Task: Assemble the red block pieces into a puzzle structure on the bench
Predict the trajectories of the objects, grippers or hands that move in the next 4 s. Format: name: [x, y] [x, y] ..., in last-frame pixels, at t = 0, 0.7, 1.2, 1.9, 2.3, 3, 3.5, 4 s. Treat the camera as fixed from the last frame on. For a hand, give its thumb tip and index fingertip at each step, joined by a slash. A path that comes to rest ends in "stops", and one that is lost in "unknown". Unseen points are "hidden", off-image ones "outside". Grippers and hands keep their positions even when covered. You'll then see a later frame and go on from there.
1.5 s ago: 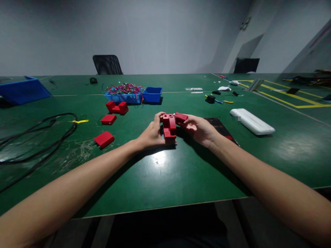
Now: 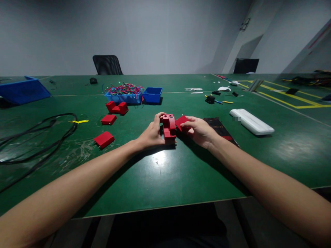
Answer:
red rectangular block: [183, 123] [183, 120] [184, 118] [184, 120] [185, 119] [182, 119] [182, 117] [185, 117]
right hand: [180, 126]/[182, 118] [180, 127]/[178, 117] [178, 119]/[180, 118] [179, 128]/[177, 120] [185, 125]/[184, 119] [177, 122]/[180, 118] [186, 113]/[181, 118] [189, 113]/[182, 116]

